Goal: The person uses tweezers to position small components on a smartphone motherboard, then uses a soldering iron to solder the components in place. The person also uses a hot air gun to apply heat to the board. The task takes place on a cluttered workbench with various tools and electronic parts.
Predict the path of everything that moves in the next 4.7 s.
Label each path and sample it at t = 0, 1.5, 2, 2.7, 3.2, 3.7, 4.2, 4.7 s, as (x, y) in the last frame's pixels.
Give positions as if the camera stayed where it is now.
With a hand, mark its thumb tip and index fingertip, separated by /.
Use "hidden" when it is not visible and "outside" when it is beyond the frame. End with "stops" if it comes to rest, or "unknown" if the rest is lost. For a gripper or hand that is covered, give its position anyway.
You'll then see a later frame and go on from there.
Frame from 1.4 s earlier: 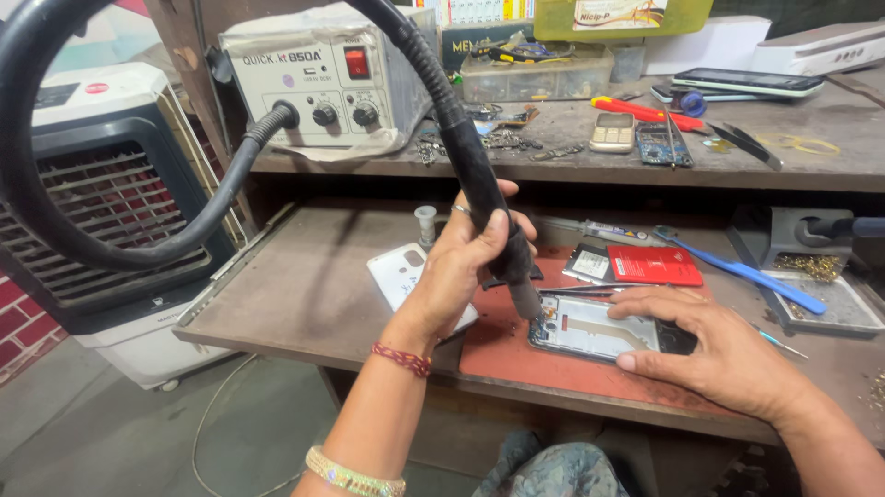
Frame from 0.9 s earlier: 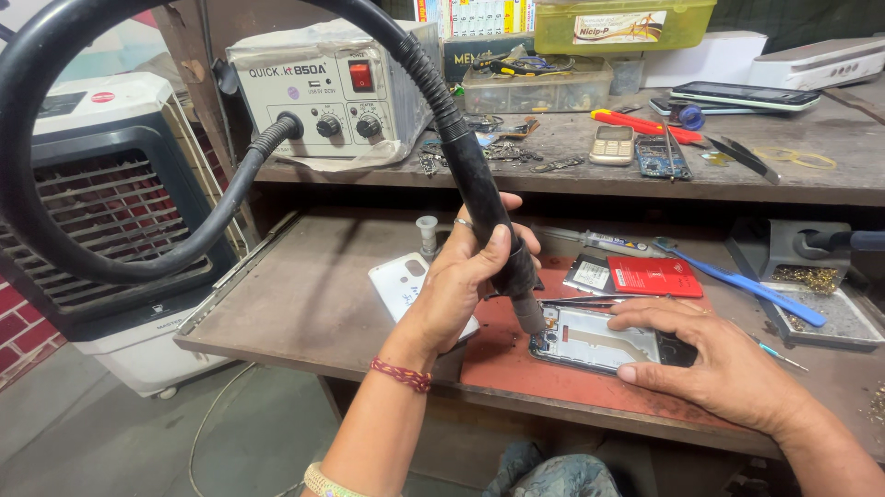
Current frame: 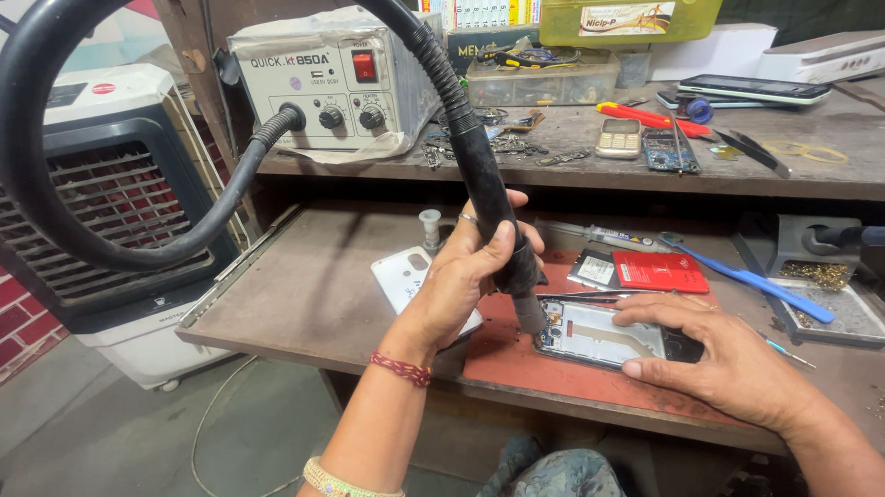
black hot air gun handpiece with hose: (492, 217) (504, 213) (507, 221) (509, 218) (509, 218) (509, 220) (504, 219) (511, 219)

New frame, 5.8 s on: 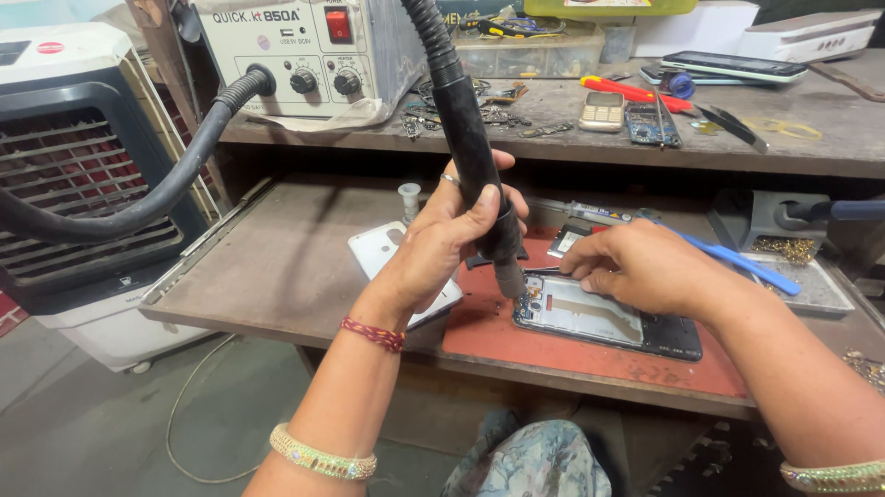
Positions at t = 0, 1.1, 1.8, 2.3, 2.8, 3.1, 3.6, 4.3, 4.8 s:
black hot air gun handpiece with hose: (480, 186) (469, 181) (476, 182) (473, 184) (462, 182) (465, 183) (463, 181) (480, 182) (474, 180)
left hand: (496, 185)/(508, 161) (487, 180)/(500, 158) (491, 180)/(503, 158) (488, 179)/(500, 157) (478, 177)/(491, 154) (479, 178)/(492, 155) (480, 179)/(493, 158) (495, 180)/(507, 158) (488, 176)/(500, 154)
right hand: (583, 285)/(562, 263) (557, 287)/(538, 276) (549, 288)/(537, 275) stops

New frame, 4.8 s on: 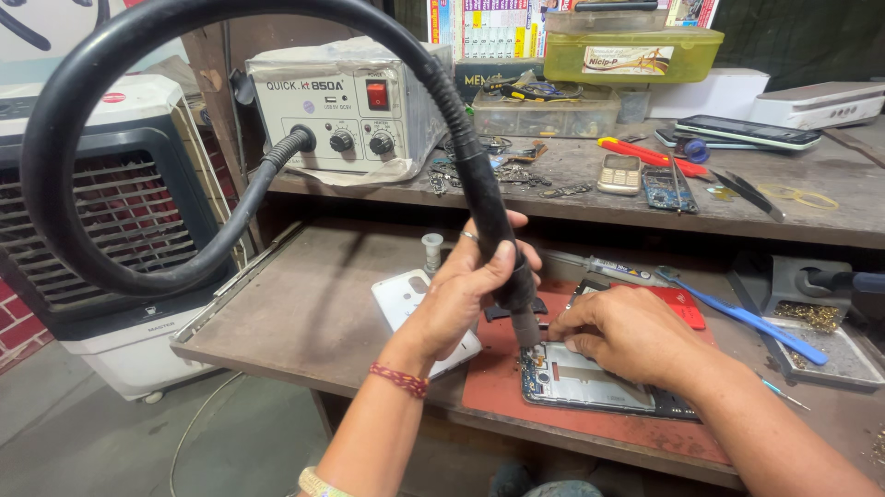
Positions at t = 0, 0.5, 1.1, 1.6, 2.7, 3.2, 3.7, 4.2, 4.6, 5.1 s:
black hot air gun handpiece with hose: (496, 243) (491, 243) (485, 244) (488, 245) (481, 248) (488, 253) (482, 249) stops
left hand: (510, 241)/(521, 218) (507, 243)/(516, 220) (500, 241)/(512, 220) (503, 246)/(513, 222) (498, 249)/(508, 223) (503, 253)/(515, 228) (497, 249)/(507, 224) (500, 250)/(510, 224) (498, 254)/(511, 229) (492, 255)/(506, 229)

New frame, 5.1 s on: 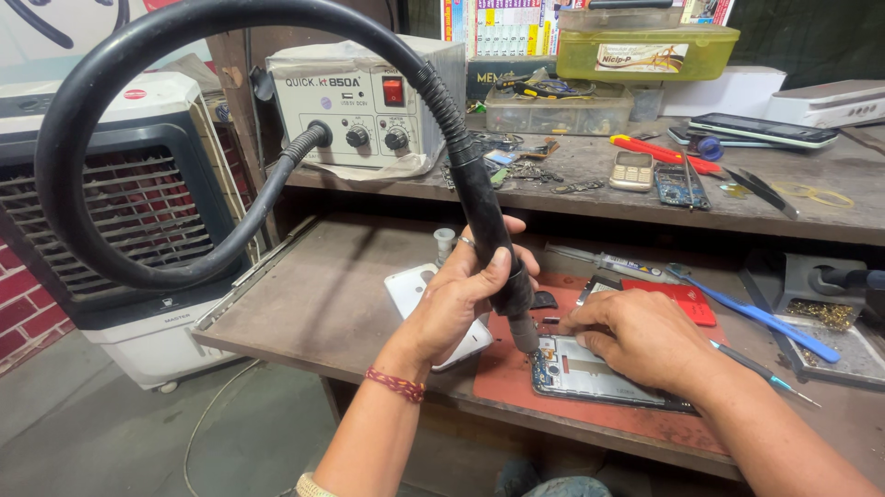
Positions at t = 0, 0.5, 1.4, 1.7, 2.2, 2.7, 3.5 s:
black hot air gun handpiece with hose: (494, 248) (500, 249) (504, 255) (504, 254) (499, 257) (507, 256) (456, 188)
left hand: (506, 250)/(520, 225) (513, 251)/(525, 227) (515, 256)/(530, 232) (515, 254)/(530, 230) (509, 256)/(525, 234) (520, 257)/(534, 232) (475, 189)/(480, 167)
right hand: (579, 341)/(565, 325) (578, 343)/(567, 325) (578, 343)/(564, 325) (577, 343)/(565, 326) (579, 343)/(565, 324) (576, 341)/(561, 325) (541, 239)/(540, 201)

